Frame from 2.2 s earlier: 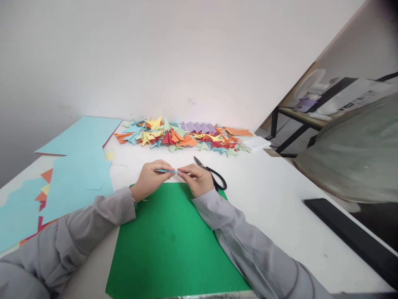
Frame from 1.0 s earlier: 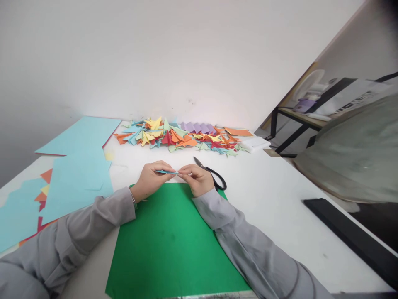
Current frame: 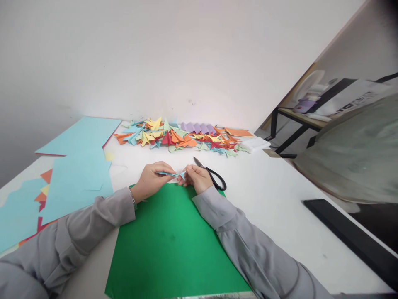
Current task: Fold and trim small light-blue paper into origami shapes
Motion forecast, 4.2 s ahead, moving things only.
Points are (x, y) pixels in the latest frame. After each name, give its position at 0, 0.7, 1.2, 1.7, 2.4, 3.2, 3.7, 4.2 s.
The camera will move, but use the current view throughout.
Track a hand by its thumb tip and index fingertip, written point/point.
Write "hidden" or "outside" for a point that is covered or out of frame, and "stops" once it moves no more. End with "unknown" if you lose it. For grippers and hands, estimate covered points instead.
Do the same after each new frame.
small folded light-blue paper: (173, 175) (173, 169) (171, 167) (171, 168) (178, 163) (170, 166) (173, 165) (173, 164)
left hand: (173, 176)/(177, 175) (178, 175)/(172, 162) (174, 171)/(169, 167) (171, 175)/(166, 175) (176, 165)/(175, 164) (172, 160)/(167, 168) (177, 171)/(176, 165) (177, 170)/(179, 168)
right hand: (185, 164)/(184, 174) (190, 160)/(186, 165) (181, 170)/(187, 165) (169, 176)/(176, 188) (182, 166)/(179, 177) (172, 164)/(173, 175) (177, 166)/(178, 177) (181, 169)/(178, 171)

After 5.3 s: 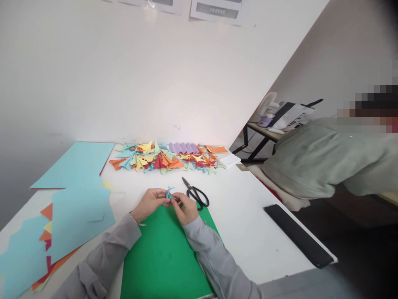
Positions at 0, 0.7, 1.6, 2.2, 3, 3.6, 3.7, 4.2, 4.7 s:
small folded light-blue paper: (169, 194) (169, 194) (169, 194) (169, 196) (163, 190) (160, 187) (159, 187) (156, 185) (156, 184)
black scissors: (194, 192) (194, 192) (194, 192) (194, 192) (191, 190) (195, 184) (194, 187) (180, 202) (173, 209)
left hand: (173, 201)/(173, 197) (172, 200)/(175, 197) (172, 202)/(172, 196) (170, 198)/(172, 196) (167, 192)/(167, 188) (165, 190)/(163, 186) (163, 189)/(162, 185) (159, 186)/(160, 182) (158, 185)/(159, 181)
right hand: (173, 200)/(170, 196) (174, 200)/(170, 196) (175, 199)/(171, 197) (173, 200)/(169, 196) (195, 196)/(195, 189) (194, 189)/(196, 184) (193, 190)/(192, 185) (188, 194)/(169, 190) (170, 203)/(162, 200)

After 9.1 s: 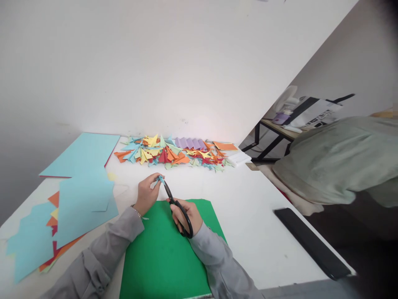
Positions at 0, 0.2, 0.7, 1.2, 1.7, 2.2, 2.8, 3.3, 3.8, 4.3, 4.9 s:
black scissors: (176, 207) (176, 207) (176, 207) (176, 207) (175, 207) (176, 207) (176, 207) (176, 207) (176, 207) (176, 207) (190, 197)
right hand: (170, 204)/(164, 201) (170, 205)/(164, 201) (169, 205)/(164, 201) (169, 205)/(164, 202) (169, 205)/(164, 202) (169, 206)/(165, 202) (169, 206)/(165, 203) (168, 205)/(165, 203) (168, 206)/(164, 203) (169, 206)/(165, 203) (183, 194)/(183, 185)

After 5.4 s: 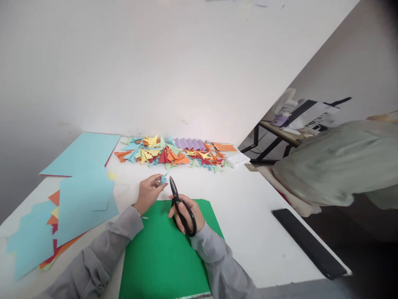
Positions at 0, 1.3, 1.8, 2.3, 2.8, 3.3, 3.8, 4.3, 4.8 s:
small folded light-blue paper: (163, 179) (176, 192) (177, 193) (177, 193) (173, 195) (172, 195) (166, 180) (164, 176) (165, 177)
black scissors: (179, 205) (184, 193) (186, 192) (186, 192) (181, 197) (182, 197) (183, 199) (178, 206) (177, 208)
left hand: (167, 183)/(164, 177) (177, 196)/(178, 193) (178, 196)/(177, 194) (178, 197)/(177, 193) (174, 198)/(179, 195) (174, 193)/(178, 192) (168, 182)/(165, 178) (162, 180)/(164, 177) (163, 181)/(166, 179)
right hand: (177, 201)/(170, 196) (176, 195)/(183, 181) (177, 194)/(184, 181) (178, 194)/(184, 181) (178, 199)/(178, 185) (179, 199)/(179, 186) (182, 193)/(174, 190) (176, 197)/(164, 198) (174, 197)/(163, 201)

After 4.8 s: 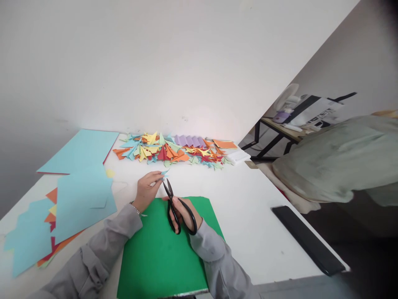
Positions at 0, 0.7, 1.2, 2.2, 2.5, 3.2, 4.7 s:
right hand: (173, 195)/(162, 199) (173, 195)/(162, 200) (168, 200)/(163, 202) (168, 200)/(167, 210) (169, 200)/(169, 211) (171, 199)/(172, 212) (173, 197)/(167, 208)

